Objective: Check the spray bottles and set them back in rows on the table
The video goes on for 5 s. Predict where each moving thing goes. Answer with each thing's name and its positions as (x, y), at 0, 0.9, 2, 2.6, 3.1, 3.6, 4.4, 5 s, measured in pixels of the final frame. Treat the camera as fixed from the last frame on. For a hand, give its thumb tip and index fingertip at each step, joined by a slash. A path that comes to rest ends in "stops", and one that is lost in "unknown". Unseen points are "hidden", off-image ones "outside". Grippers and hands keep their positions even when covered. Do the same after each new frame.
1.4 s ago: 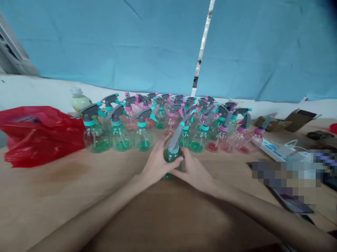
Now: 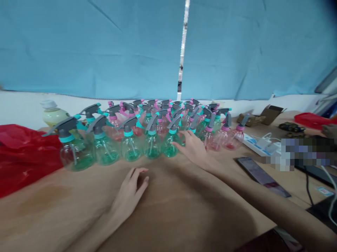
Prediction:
green spray bottle with grey and teal trigger: (171, 140) (180, 161) (183, 159) (181, 158) stops
left hand: (145, 177)/(147, 172) (175, 162)/(168, 146) (179, 152)/(183, 144) (179, 151)/(182, 146) (180, 151)/(180, 150) (180, 151)/(182, 146) stops
right hand: (172, 142)/(177, 134) (170, 168)/(175, 150) (184, 167)/(179, 163) stops

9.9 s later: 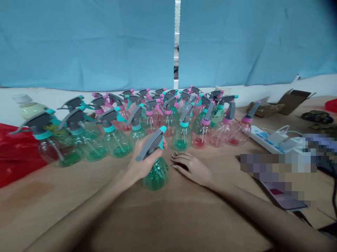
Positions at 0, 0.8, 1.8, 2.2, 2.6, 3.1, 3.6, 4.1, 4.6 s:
green spray bottle with grey and teal trigger: (155, 165) (155, 164) (156, 164) (156, 164) (155, 165) (152, 169) (155, 150) (158, 135) (162, 127)
left hand: (161, 151)/(164, 148) (164, 149)/(168, 140) (166, 145)/(165, 146) (166, 146)/(168, 141) (165, 147)/(167, 142) (163, 148)/(166, 143) (148, 166)/(144, 152) (151, 175)/(157, 168) (152, 175)/(158, 168)
right hand: (175, 168)/(170, 161) (175, 167)/(169, 161) (175, 167)/(170, 161) (175, 167)/(170, 161) (174, 171)/(169, 161) (151, 195)/(158, 157) (151, 161)/(162, 146) (153, 145)/(165, 126) (159, 148)/(167, 128)

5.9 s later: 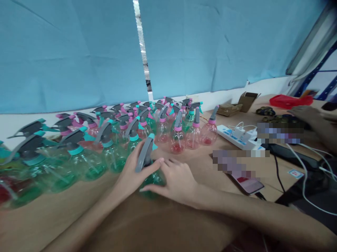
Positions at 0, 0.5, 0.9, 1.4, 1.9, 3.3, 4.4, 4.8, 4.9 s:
green spray bottle with grey and teal trigger: (150, 173) (133, 189) (131, 184) (132, 183) hidden (132, 183) stops
left hand: (160, 157)/(155, 141) (137, 169)/(144, 154) (137, 167)/(145, 154) (136, 167)/(144, 161) unknown
right hand: (143, 189)/(155, 165) (144, 208)/(144, 175) (157, 173)/(154, 168) stops

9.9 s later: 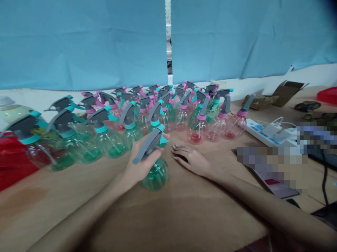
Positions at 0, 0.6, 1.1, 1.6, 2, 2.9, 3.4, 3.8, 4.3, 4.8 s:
green spray bottle with grey and teal trigger: (154, 165) (154, 165) (155, 165) (154, 166) (154, 167) (154, 166) (154, 167) (172, 153) (178, 133) (177, 129)
right hand: (176, 159)/(170, 153) (176, 159)/(171, 153) (176, 159)/(170, 153) (176, 159)/(170, 153) (176, 159)/(170, 153) (176, 178)/(170, 153) (151, 193)/(156, 155) (171, 168)/(178, 142) (180, 141)/(185, 130) (177, 136)/(184, 126)

